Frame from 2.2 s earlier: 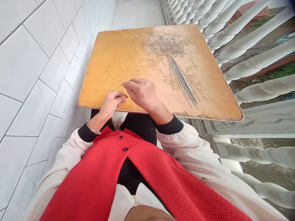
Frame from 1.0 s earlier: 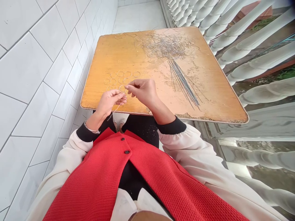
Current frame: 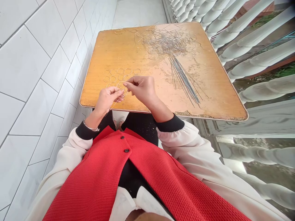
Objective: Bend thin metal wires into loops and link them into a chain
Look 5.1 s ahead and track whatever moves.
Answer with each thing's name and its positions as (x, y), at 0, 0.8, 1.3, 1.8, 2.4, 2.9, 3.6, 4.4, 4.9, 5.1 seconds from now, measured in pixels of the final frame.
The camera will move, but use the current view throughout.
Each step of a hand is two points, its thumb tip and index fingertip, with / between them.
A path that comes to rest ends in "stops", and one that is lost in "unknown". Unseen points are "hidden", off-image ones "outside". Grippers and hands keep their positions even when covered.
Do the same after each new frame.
thin metal wire: (122, 89) (123, 92) (114, 89) (114, 91) (114, 90) (117, 94) (114, 97) (116, 95) stops
left hand: (124, 90)/(122, 94) (124, 95)/(122, 97) (115, 79)/(114, 81) (114, 80)/(111, 84) (114, 82)/(112, 88) (118, 93)/(113, 96) (112, 87)/(110, 91) (116, 94)/(113, 96) (116, 92)/(112, 94) (117, 90)/(112, 94)
right hand: (122, 83)/(127, 88) (119, 81)/(123, 84) (118, 100)/(117, 98) (116, 102)/(119, 104) (124, 93)/(124, 98) (118, 93)/(121, 97) (117, 101)/(117, 100) (117, 96)/(115, 98) (115, 96)/(115, 95) (116, 98)/(118, 96)

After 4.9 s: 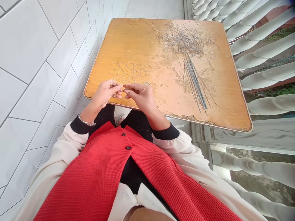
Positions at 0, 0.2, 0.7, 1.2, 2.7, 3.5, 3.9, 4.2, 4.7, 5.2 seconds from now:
thin metal wire: (123, 88) (124, 89) (123, 89) (124, 88) (129, 91) (129, 92) (128, 91) (128, 90) (128, 91) (131, 91)
left hand: (124, 86)/(120, 88) (125, 84)/(120, 87) (121, 87)/(120, 89) (123, 87)/(120, 88) (125, 91)/(125, 94) (123, 90)/(124, 93) (123, 89)/(123, 92) (123, 89)/(122, 93) (125, 91)/(125, 95) (128, 91)/(131, 94)
right hand: (122, 91)/(121, 90) (123, 93)/(125, 91) (127, 92)/(121, 92) (123, 90)/(122, 89) (137, 68)/(127, 80) (135, 68)/(129, 81) (134, 71)/(128, 83) stops

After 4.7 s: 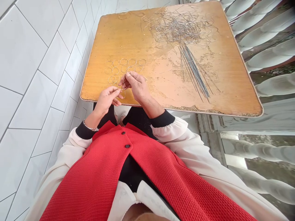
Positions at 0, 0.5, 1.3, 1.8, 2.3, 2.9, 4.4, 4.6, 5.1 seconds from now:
thin metal wire: (123, 88) (126, 89) (124, 87) (123, 88) (123, 87) (121, 87) (116, 84) (119, 85) (121, 88)
left hand: (120, 89)/(121, 93) (124, 89)/(126, 92) (121, 87)/(120, 91) (123, 89)/(121, 93) (122, 89)/(121, 92) (119, 86)/(118, 89) (118, 86)/(116, 85) (119, 88)/(118, 88) (119, 89)/(118, 89)
right hand: (126, 69)/(122, 82) (124, 69)/(122, 80) (119, 78)/(123, 83) (119, 82)/(121, 83) (119, 82)/(122, 84) (122, 86)/(125, 90) (124, 87)/(122, 90) stops

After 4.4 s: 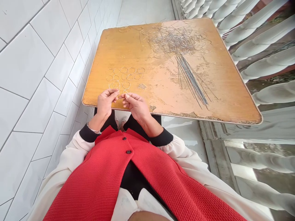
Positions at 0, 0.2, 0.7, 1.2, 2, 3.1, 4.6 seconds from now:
thin metal wire: (118, 90) (120, 91) (122, 95) (122, 94) (121, 95) (122, 97) (126, 94)
left hand: (119, 92)/(117, 92) (120, 94)/(119, 94) (120, 96)/(119, 95) (119, 96)/(119, 95) (120, 89)/(120, 93) (119, 88)/(120, 93) (126, 92)/(124, 95)
right hand: (125, 94)/(123, 96) (126, 94)/(122, 96) (123, 94)/(122, 94) (124, 95)/(120, 95) (122, 94)/(122, 95) (122, 95)/(124, 100) (127, 86)/(121, 87)

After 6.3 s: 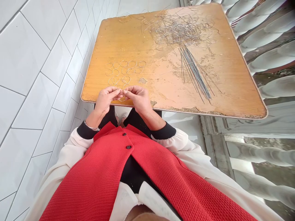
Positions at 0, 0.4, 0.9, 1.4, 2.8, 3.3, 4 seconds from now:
left hand: (121, 89)/(121, 92) (124, 93)/(120, 92) (120, 88)/(116, 88) (122, 93)/(118, 92) (126, 91)/(122, 95) (125, 90)/(122, 93) (124, 92)/(123, 95)
right hand: (121, 91)/(124, 93) (121, 91)/(123, 94) (125, 90)/(123, 95) (123, 93)/(123, 96) (121, 91)/(124, 96) (123, 86)/(125, 92) (132, 72)/(125, 79)

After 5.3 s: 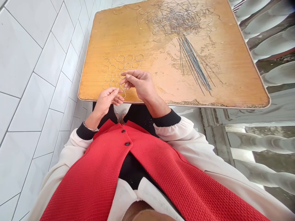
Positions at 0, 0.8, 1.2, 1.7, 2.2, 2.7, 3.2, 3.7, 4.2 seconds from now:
thin metal wire: (122, 88) (131, 82) (137, 80) (137, 79) (138, 77) (138, 79) (137, 82) stops
left hand: (121, 85)/(121, 93) (127, 80)/(131, 83) (132, 80)/(136, 84) (133, 78)/(136, 82) (133, 77)/(135, 82) (132, 79)/(134, 83) (133, 82)/(135, 86) (133, 83)/(132, 90) (133, 82)/(136, 86)
right hand: (122, 71)/(121, 75) (130, 85)/(135, 89) (136, 82)/(141, 85) (138, 77)/(140, 84) (138, 79)/(140, 81) (138, 80)/(142, 81) (139, 83)/(138, 83) (141, 83)/(137, 84) (143, 84)/(140, 86)

